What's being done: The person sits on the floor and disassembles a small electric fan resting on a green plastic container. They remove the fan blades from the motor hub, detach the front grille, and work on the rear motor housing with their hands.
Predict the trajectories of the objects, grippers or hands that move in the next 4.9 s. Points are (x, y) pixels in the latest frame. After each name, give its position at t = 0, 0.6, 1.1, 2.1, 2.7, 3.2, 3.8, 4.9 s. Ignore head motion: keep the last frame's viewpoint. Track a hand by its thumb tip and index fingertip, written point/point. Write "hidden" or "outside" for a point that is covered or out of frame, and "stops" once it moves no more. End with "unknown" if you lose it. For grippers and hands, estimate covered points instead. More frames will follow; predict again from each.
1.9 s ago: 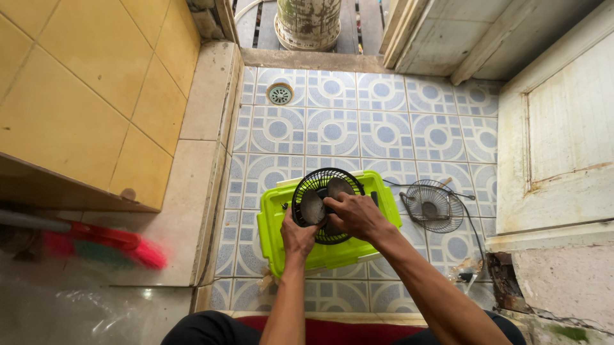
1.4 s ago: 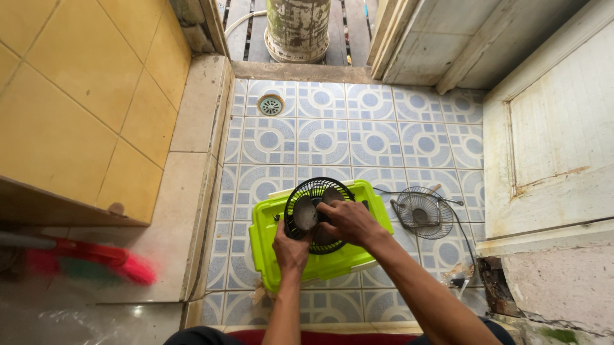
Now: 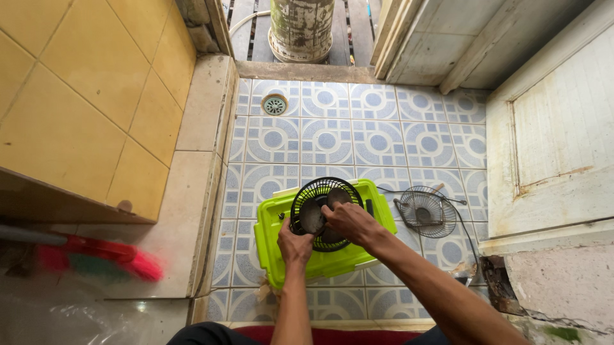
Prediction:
black fan body with rear grille and motor: (326, 214) (328, 212) (329, 210) (333, 199) (326, 192) (314, 176) (340, 215) (344, 210)
dark plastic fan blades: (324, 213) (342, 202) (391, 199) (397, 210) (394, 211) (398, 209) (410, 211) (413, 207)
left hand: (321, 224)/(303, 217) (320, 220)/(303, 217) (314, 219)/(300, 216) (293, 213)/(299, 214) (287, 211)/(290, 209) (271, 194)/(282, 195) (304, 236)/(303, 231) (313, 237)/(275, 225)
right hand: (324, 223)/(327, 210) (334, 208)/(337, 196) (379, 203)/(387, 192) (390, 218)/(396, 208) (387, 219)/(394, 207) (392, 217)/(399, 207) (405, 218)/(407, 210) (370, 226)/(378, 220)

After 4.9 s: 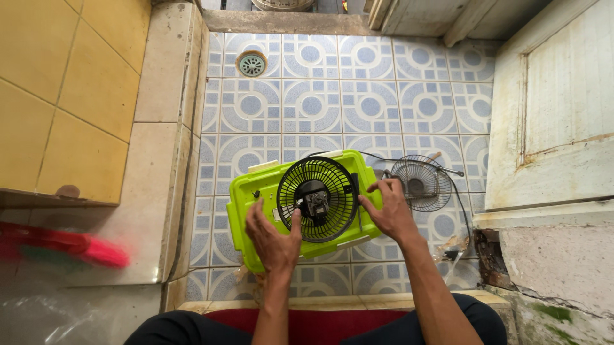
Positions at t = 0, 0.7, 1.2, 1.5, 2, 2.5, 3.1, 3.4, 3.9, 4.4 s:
black fan body with rear grille and motor: (318, 199) (318, 199) (318, 199) (334, 186) (342, 182) (340, 187) stops
lime green lidded plastic container: (305, 210) (309, 212) (324, 202) stops
black-handled screwdriver: (357, 194) (386, 182) (392, 178) (387, 185) (395, 177) (405, 167) (392, 173) (397, 181) (382, 199) (361, 208)
left hand: (299, 212)/(259, 199) (265, 205)/(235, 196) (290, 196)/(259, 179) (305, 191)/(293, 176) (308, 188)/(306, 177) (316, 195)/(301, 178) (327, 215)/(286, 186) (335, 220)/(290, 193) (337, 218)/(293, 189) (335, 220)/(306, 188)
right hand: (360, 198)/(370, 191) (388, 186)/(391, 192) (389, 178)/(394, 185) (373, 191)/(383, 196) (383, 183)/(391, 191) (410, 168)/(400, 183) (396, 182)/(381, 175) (385, 195)/(387, 181) (370, 212)/(372, 199) (349, 218)/(351, 207)

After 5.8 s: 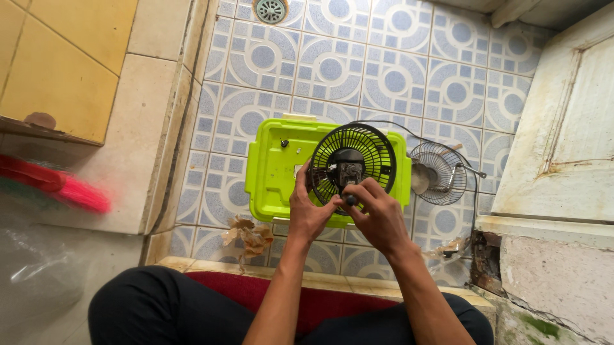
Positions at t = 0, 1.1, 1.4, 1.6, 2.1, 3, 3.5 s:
black fan body with rear grille and motor: (352, 168) (348, 167) (345, 166) (344, 165) (342, 165) stops
left hand: (338, 195)/(312, 158) (334, 193)/(309, 157) (323, 191)/(307, 155) (320, 186)/(304, 156) (329, 189)/(315, 168) stops
right hand: (337, 204)/(344, 193) (354, 204)/(356, 194) (350, 206)/(343, 194) (348, 202)/(347, 193) (349, 196)/(357, 179) (355, 197)/(345, 174) (340, 199)/(341, 176)

